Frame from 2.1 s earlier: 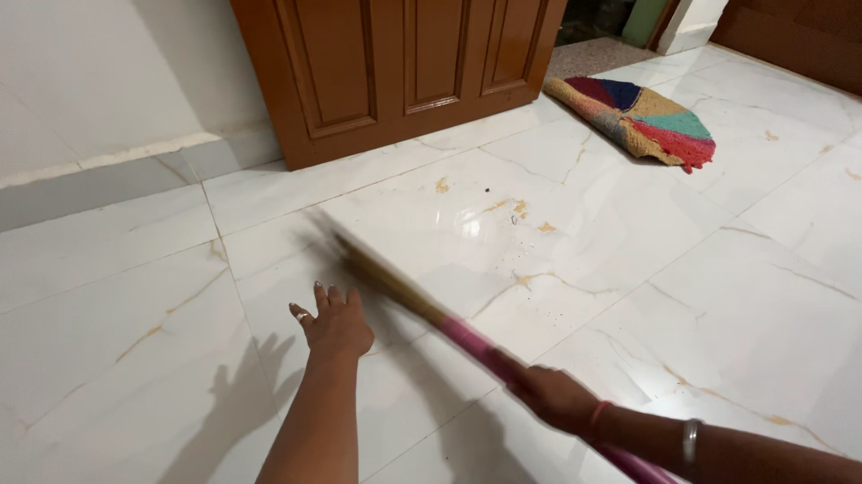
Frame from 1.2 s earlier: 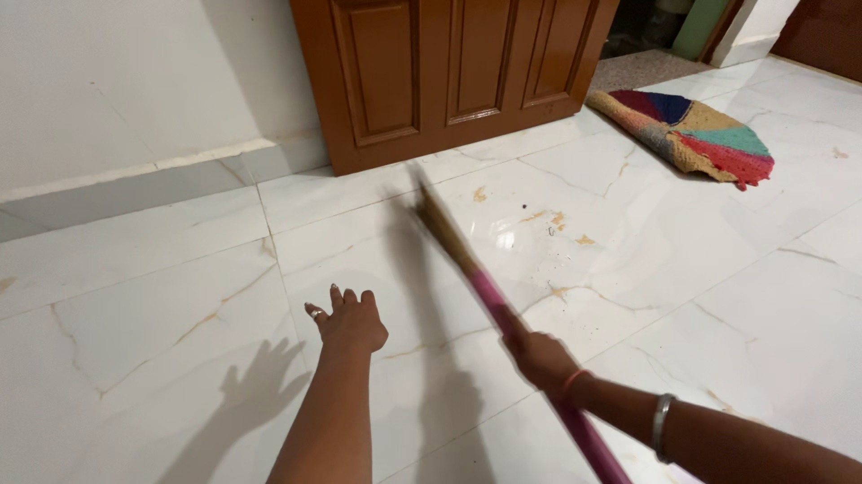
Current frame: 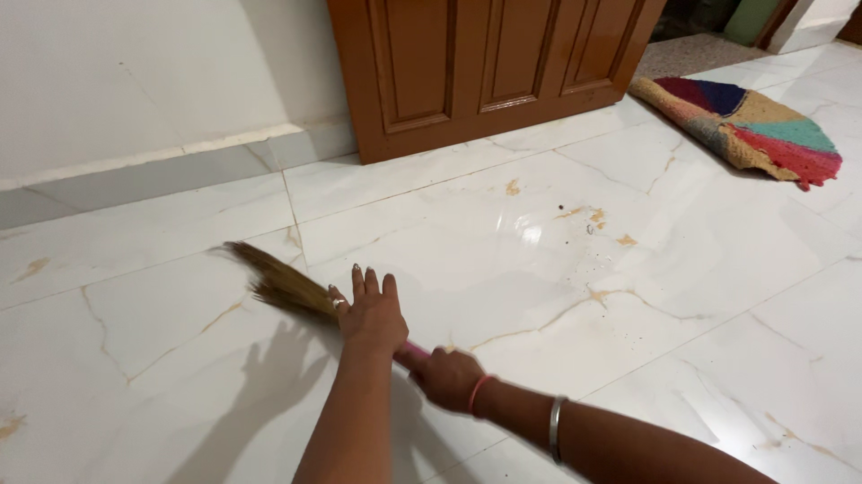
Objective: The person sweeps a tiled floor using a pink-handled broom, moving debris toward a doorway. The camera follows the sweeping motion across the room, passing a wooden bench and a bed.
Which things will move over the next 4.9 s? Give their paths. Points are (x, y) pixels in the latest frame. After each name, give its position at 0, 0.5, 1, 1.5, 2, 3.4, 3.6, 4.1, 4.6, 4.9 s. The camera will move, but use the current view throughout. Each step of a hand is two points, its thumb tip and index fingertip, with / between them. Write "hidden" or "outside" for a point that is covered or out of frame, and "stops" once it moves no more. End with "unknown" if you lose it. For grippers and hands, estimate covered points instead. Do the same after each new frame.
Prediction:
pink-handled grass broom: (408, 354) (571, 260) (401, 318) outside (362, 315) outside outside (53, 320) (197, 280) (108, 314)
left hand: (386, 320)/(385, 278) (379, 319)/(378, 292) (355, 313)/(355, 275) (145, 474)/(186, 429) outside outside outside outside outside outside
right hand: (416, 375)/(394, 341) (574, 286)/(573, 266) (434, 368)/(425, 327) outside (370, 356)/(374, 321) outside outside (59, 332)/(74, 342) (168, 303)/(191, 303) (116, 333)/(123, 318)

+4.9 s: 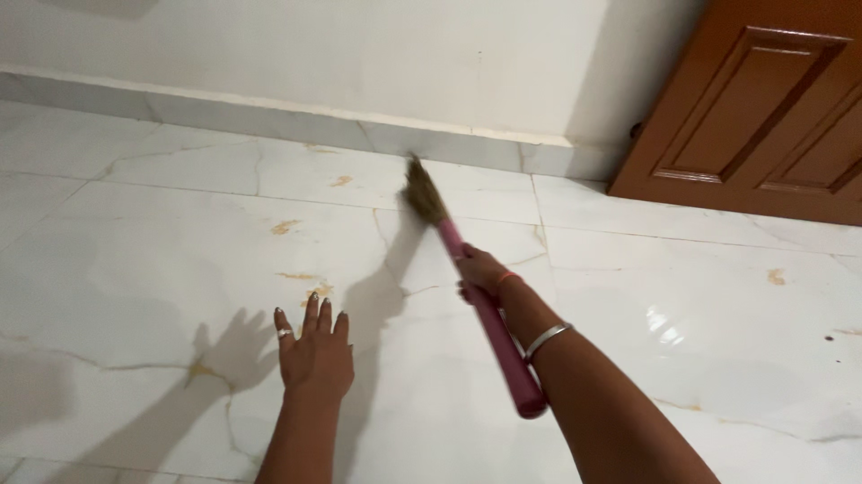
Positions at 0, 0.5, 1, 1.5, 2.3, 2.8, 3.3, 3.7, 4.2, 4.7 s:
pink-handled grass broom: (454, 243) (674, 320) (750, 362) (737, 421) outside outside outside outside outside outside
left hand: (345, 348)/(339, 316) (460, 329)/(457, 305) (521, 347)/(524, 322) (562, 366)/(574, 343) (673, 413)/(684, 401) (718, 445)/(721, 423) (718, 392)/(745, 379) (698, 360)/(724, 350) (697, 367)/(723, 359) (677, 361)/(699, 352)
right hand: (458, 260)/(456, 250) (651, 336)/(662, 327) (773, 400)/(776, 394) outside/(782, 468) outside outside outside outside outside outside

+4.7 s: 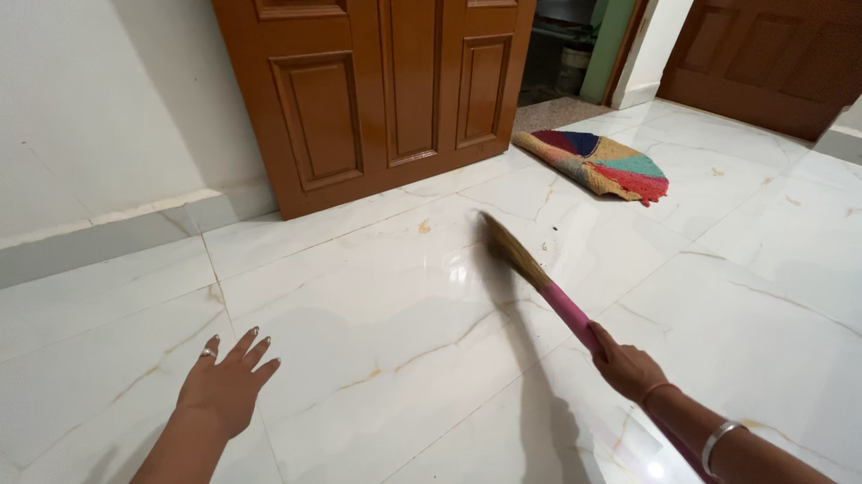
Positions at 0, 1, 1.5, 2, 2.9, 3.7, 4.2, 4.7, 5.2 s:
pink-handled grass broom: (566, 308) (538, 330) (583, 306) (579, 422) (651, 327) (703, 430) (655, 393) (624, 300) (487, 347)
left hand: (238, 391)/(275, 361) (320, 420)/(365, 387) (341, 422)/(382, 390) (373, 356)/(401, 338) (505, 244)/(514, 233) (486, 273)/(498, 271) (497, 281)/(511, 272) (492, 277)/(502, 271) (487, 262)/(487, 248)
right hand: (596, 352)/(592, 322) (565, 379)/(560, 346) (611, 344)/(603, 319) (654, 459)/(635, 430) (717, 371)/(727, 379) (793, 474)/outside (724, 439)/(733, 453) (656, 324)/(673, 344) (524, 365)/(539, 368)

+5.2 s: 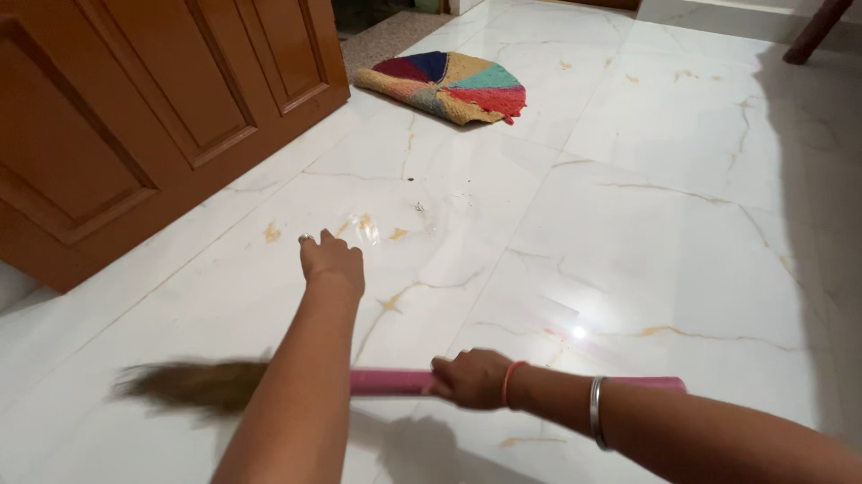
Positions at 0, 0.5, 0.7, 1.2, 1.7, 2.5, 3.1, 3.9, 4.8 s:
pink-handled grass broom: (384, 382) (426, 253) (377, 328) (393, 241) (323, 256) (304, 197) (305, 177) (346, 162) (435, 174)
left hand: (352, 277)/(349, 255) (351, 283)/(344, 263) (351, 275)/(343, 267) (253, 298)/(255, 270) (302, 218)/(289, 193) (149, 264)/(169, 235) (185, 240)/(209, 211) (259, 203)/(270, 185) (335, 164)/(346, 158)
right hand: (431, 390)/(449, 379) (452, 276)/(470, 289) (392, 335)/(413, 332) (407, 263)/(427, 281) (317, 256)/(324, 255) (302, 213)/(309, 201) (300, 187)/(312, 178) (341, 179)/(352, 169) (453, 195)/(449, 183)

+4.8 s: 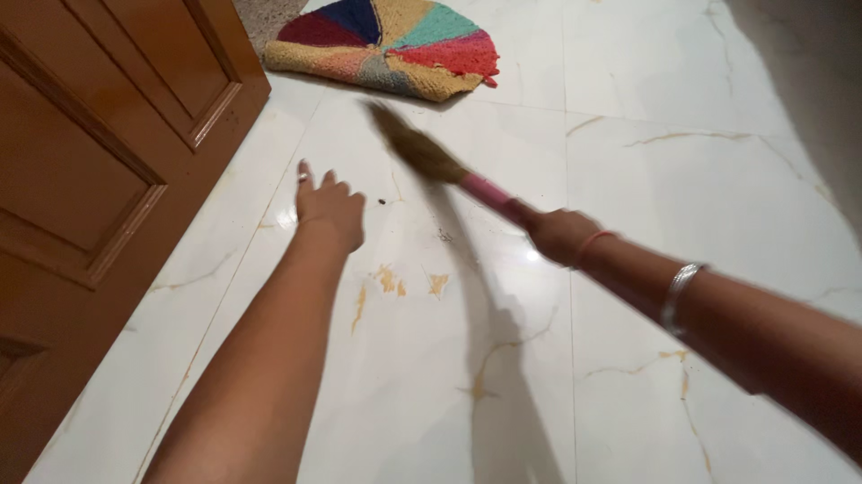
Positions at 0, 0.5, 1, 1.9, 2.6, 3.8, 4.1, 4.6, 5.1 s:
pink-handled grass broom: (489, 195) (492, 264) (547, 241) (614, 263) (565, 278) (578, 241) (643, 332) (667, 249) (692, 252)
left hand: (347, 219)/(352, 202) (296, 232)/(304, 222) (303, 229)/(312, 227) (327, 221)/(336, 225) (356, 212)/(366, 213) (379, 216)/(388, 215) (402, 221)/(406, 215) (426, 215)/(429, 213) (464, 221)/(449, 216)
right hand: (528, 222)/(507, 202) (549, 329)/(519, 284) (600, 281)/(570, 248) (686, 313)/(656, 278) (632, 316)/(603, 285) (638, 287)/(617, 252) (735, 376)/(700, 339) (734, 304)/(717, 266) (764, 298)/(741, 267)

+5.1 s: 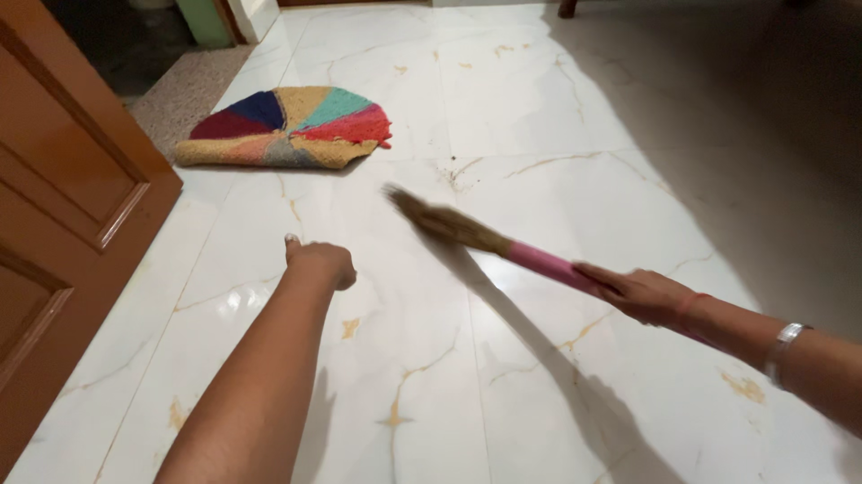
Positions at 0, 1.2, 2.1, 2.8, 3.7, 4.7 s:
pink-handled grass broom: (541, 262) (407, 347) (475, 309) (449, 269) (583, 288) (475, 460)
left hand: (346, 271)/(337, 270) (370, 369)/(354, 342) (449, 327)/(438, 305) (436, 290)/(414, 278) (568, 313)/(541, 302) (433, 480)/(421, 448)
right hand: (596, 290)/(582, 268) (551, 196)/(541, 193) (625, 160)/(612, 160) (660, 201)/(647, 200) (796, 329)/(798, 306) (808, 382)/(823, 362)

